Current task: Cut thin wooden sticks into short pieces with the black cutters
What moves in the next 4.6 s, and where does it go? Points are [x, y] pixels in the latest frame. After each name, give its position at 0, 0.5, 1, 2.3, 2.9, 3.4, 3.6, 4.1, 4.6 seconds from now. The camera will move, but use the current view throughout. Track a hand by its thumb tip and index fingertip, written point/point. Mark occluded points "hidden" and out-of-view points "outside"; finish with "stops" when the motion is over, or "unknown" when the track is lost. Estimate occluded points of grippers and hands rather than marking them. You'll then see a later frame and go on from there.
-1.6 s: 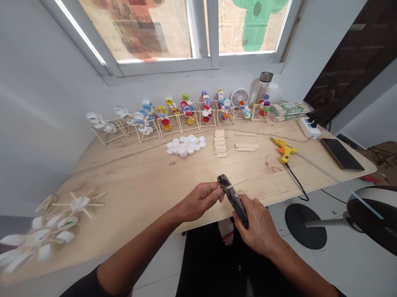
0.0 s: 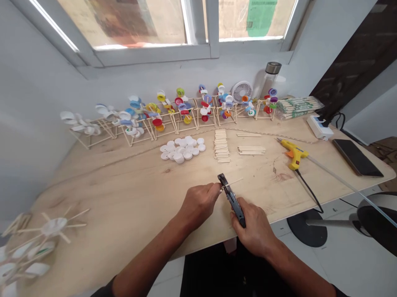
black cutters: [232, 200] [231, 196] [235, 205] [233, 202] [233, 194] [279, 197] [287, 204] [284, 205] [276, 202]
thin wooden stick: [229, 185] [226, 181] [232, 188] [230, 187] [221, 182] [245, 173] hidden hidden hidden
short wooden stick piece: hidden hidden hidden hidden [249, 173] [249, 173] [248, 170] [244, 164] hidden
left hand: [219, 192]/[217, 197] [215, 187]/[217, 190] [224, 196]/[225, 203] [225, 192]/[226, 203] [221, 185]/[222, 191] [245, 176]/[242, 180] [254, 172]/[251, 170] [244, 173]/[242, 169] [224, 150]/[223, 151]
right hand: [234, 216]/[234, 214] [232, 212]/[233, 210] [237, 221]/[236, 216] [237, 218]/[235, 213] [235, 208]/[235, 208] [269, 205]/[264, 201] [277, 209]/[272, 204] [274, 214]/[268, 207] [268, 213]/[261, 207]

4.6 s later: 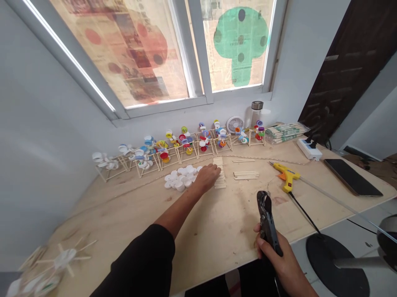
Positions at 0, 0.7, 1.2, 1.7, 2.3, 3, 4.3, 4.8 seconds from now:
black cutters: [267, 226] [268, 223] [274, 219] [275, 221] [274, 224] [284, 230] [279, 225] [278, 221]
thin wooden stick: hidden hidden hidden [235, 176] [256, 243] [249, 218] [246, 162] [245, 161]
left hand: [219, 176]/[218, 177] [233, 178]/[232, 178] [241, 179]/[241, 180] [241, 185]/[241, 187] [258, 250]/[254, 254] [246, 225]/[246, 235] [239, 170]/[238, 168] [239, 173]/[238, 174]
right hand: [259, 238]/[254, 233] [260, 234]/[254, 228] [266, 231]/[262, 225] [266, 232]/[262, 226] [259, 229]/[258, 221] [266, 232]/[266, 223] [270, 226]/[263, 223] [270, 227]/[263, 223]

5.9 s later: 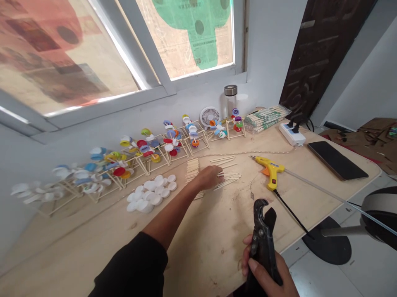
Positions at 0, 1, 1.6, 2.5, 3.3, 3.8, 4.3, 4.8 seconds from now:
black cutters: [262, 243] [263, 247] [263, 250] [262, 258] [226, 251] [228, 248] [227, 248] [232, 247]
thin wooden stick: hidden hidden [225, 179] [215, 231] [205, 288] [206, 286] [205, 282] [208, 278]
left hand: [222, 179]/[220, 180] [226, 186]/[224, 184] [224, 186]/[225, 182] [213, 240]/[215, 253] [202, 296]/outside outside outside/[222, 292] [204, 296]/outside
right hand: [253, 256]/[245, 245] [252, 257]/[246, 245] [251, 260]/[246, 247] [246, 268]/[243, 246] [206, 273]/[210, 253] [211, 271]/[213, 252] [208, 272]/[210, 253] [212, 268]/[215, 249]

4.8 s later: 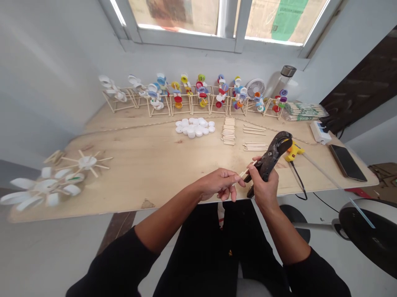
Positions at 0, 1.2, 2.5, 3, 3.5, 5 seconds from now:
black cutters: [269, 159] [245, 182] [239, 178] stops
thin wooden stick: [245, 172] [240, 157] [237, 160] [241, 163] stops
left hand: [242, 177]/[245, 188] [232, 166]/[228, 177] [229, 165]/[226, 174] [231, 169]/[228, 179] [228, 167]/[227, 175] [238, 165]/[228, 176]
right hand: [251, 167]/[254, 160] [239, 196]/[236, 190] [232, 188]/[230, 188] unknown

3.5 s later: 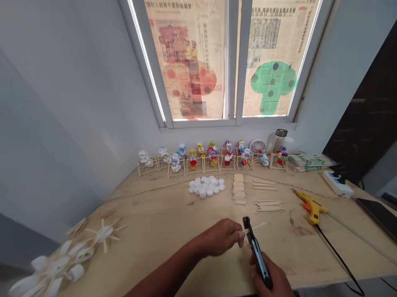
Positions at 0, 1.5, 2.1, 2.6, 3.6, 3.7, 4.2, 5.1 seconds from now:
black cutters: [257, 252] [257, 250] [258, 251] [258, 251] [257, 251] [257, 250] [254, 248] [251, 245]
thin wooden stick: [252, 229] [254, 231] [254, 230] [254, 231] [253, 231] [252, 231] [249, 227] [247, 220]
left hand: [243, 237]/[242, 248] [251, 236]/[243, 251] [251, 237]/[243, 251] [251, 237]/[242, 251] [251, 237]/[242, 251] [250, 236]/[241, 250] [244, 233]/[237, 245] [237, 225]/[232, 236]
right hand: [251, 269]/[249, 266] [252, 271]/[250, 265] [252, 270]/[250, 267] [252, 271]/[250, 267] [252, 270]/[250, 267] [252, 269]/[249, 267] [249, 264]/[248, 266] [245, 257]/[246, 260]

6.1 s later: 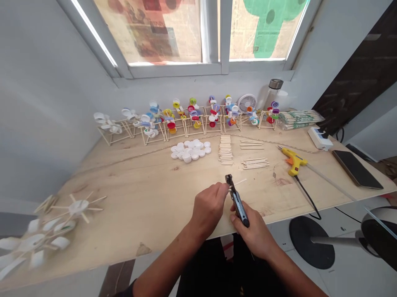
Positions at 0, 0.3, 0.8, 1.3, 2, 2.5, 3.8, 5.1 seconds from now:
black cutters: [238, 200] [237, 205] [236, 206] [238, 211] [239, 212] [238, 215] [230, 202] [232, 203]
thin wooden stick: [235, 184] [235, 187] [236, 187] [236, 194] [234, 193] [237, 197] [228, 185] [230, 186]
left hand: [225, 192]/[228, 194] [225, 193]/[226, 194] [223, 192]/[224, 192] [224, 202]/[226, 208] [224, 201]/[222, 204] [227, 203]/[228, 212] [221, 189]/[222, 198] [221, 192]/[220, 197]
right hand: [233, 217]/[231, 214] [232, 223]/[228, 221] [234, 225]/[232, 218] [241, 227]/[238, 222] [237, 232]/[233, 225] [238, 231]/[236, 225] [230, 213]/[232, 214] [231, 216]/[231, 213]

